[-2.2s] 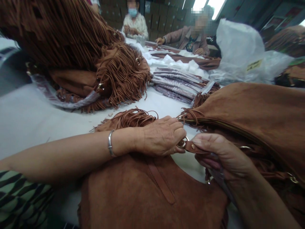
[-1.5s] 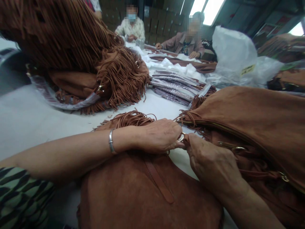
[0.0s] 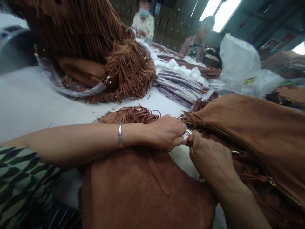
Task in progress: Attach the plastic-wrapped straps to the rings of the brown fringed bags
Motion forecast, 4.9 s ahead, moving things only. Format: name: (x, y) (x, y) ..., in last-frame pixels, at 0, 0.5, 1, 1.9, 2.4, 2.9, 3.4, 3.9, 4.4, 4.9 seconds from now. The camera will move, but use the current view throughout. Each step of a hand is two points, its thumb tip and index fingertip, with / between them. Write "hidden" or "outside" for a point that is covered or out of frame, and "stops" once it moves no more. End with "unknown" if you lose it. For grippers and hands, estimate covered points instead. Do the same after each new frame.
brown fringed suede bag: (145, 184) (144, 180) (141, 181) (143, 181) (142, 180) (146, 185) (145, 183) (144, 177) (142, 184) (150, 175)
plastic-wrapped brown strap: (191, 140) (191, 140) (203, 163) (204, 166) (201, 166) (202, 173) (204, 161) (193, 134) (239, 192) (277, 213)
left hand: (185, 140)/(178, 138) (184, 138)/(178, 140) (186, 140)/(182, 139) (185, 144)/(180, 143) (185, 140)/(179, 138) (182, 150)/(180, 144) (182, 148)/(180, 141) (180, 130)/(183, 130) (197, 134)/(195, 130) (198, 137)/(197, 134)
right hand: (195, 141)/(191, 142) (189, 139)/(187, 143) (191, 134)/(196, 140) (191, 135)/(199, 144) (193, 136)/(200, 146) (188, 140)/(198, 150) (193, 135)/(193, 144) (192, 136)/(186, 128) (211, 151)/(206, 151) (231, 153)/(226, 154)

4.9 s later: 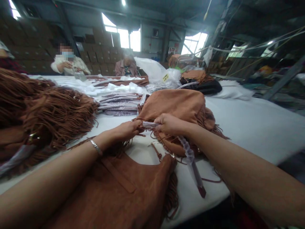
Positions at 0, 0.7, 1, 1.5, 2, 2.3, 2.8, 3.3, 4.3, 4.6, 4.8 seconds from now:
brown fringed suede bag: (119, 188) (124, 194) (114, 206) (102, 221) (114, 169) (121, 172) (112, 197) (70, 192) (58, 179) (55, 180) (56, 180)
plastic-wrapped brown strap: (185, 145) (175, 150) (168, 144) (165, 144) (155, 126) (155, 133) (158, 139) (152, 146) (138, 161) (139, 151) (141, 153)
left hand: (140, 132)/(141, 130) (156, 140)/(152, 137) (178, 171)/(172, 159) (151, 150)/(145, 139) (145, 138)/(140, 136) (152, 149)/(146, 146) (147, 145)/(148, 139) (141, 166)/(135, 154) (131, 167)/(121, 165) (129, 168)/(121, 166) (132, 174)/(125, 169)
right hand: (157, 129)/(155, 132) (163, 131)/(158, 133) (193, 173)/(184, 174) (167, 127)/(167, 129) (149, 128)/(153, 133) (152, 138)/(157, 141) (151, 133)/(153, 138) (140, 148)/(142, 151) (131, 153)/(135, 164) (137, 165)/(146, 175) (138, 175)/(153, 178)

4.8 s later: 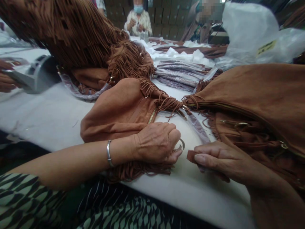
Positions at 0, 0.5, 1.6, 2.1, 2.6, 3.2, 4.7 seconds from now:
plastic-wrapped brown strap: (203, 137) (201, 137) (193, 131) (193, 131) (192, 128) (190, 148) (194, 132)
left hand: (180, 150)/(173, 141) (178, 156)/(173, 146) (172, 153)/(169, 144) (182, 159)/(170, 142) (179, 150)/(170, 144) (180, 142)/(171, 140) (175, 156)/(172, 150)
right hand: (194, 157)/(207, 171) (187, 164)/(207, 176) (181, 148)/(195, 166) (188, 142)/(198, 157) (185, 142)/(195, 158) (185, 135)/(188, 146) (184, 148)/(194, 158)

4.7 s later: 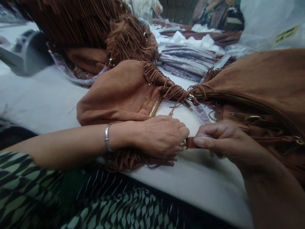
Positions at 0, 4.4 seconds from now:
brown fringed suede bag: (122, 102) outside
brown fringed suede bag: (262, 86) (163, 112)

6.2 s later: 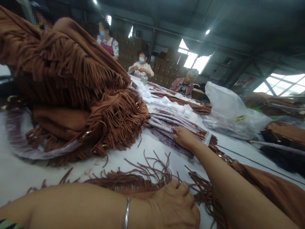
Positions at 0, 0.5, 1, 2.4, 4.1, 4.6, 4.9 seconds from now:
brown fringed suede bag: (129, 184) (129, 181) (130, 175) outside stops
plastic-wrapped brown strap: (172, 130) (207, 90) (210, 73) (153, 141) hidden hidden hidden
right hand: (172, 133)/(172, 129) (198, 105)/(196, 106) (228, 76)/(224, 64) (223, 180)/(199, 204) unknown

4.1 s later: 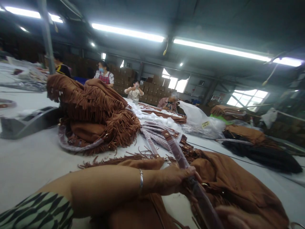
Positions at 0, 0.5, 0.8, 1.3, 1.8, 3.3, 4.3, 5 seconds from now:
brown fringed suede bag: (138, 207) (138, 207) (138, 207) (132, 217) (114, 204) outside outside outside
plastic-wrapped brown strap: (191, 178) (212, 202) (232, 216) (170, 183) (173, 181) (189, 209) (183, 208) (185, 210)
left hand: (197, 169)/(199, 182) (212, 215)/(205, 218) (179, 170)/(174, 190) (169, 175)/(159, 181) (165, 163)/(165, 161) (167, 184)/(167, 176) (167, 183)/(170, 172) (168, 183)/(168, 172)

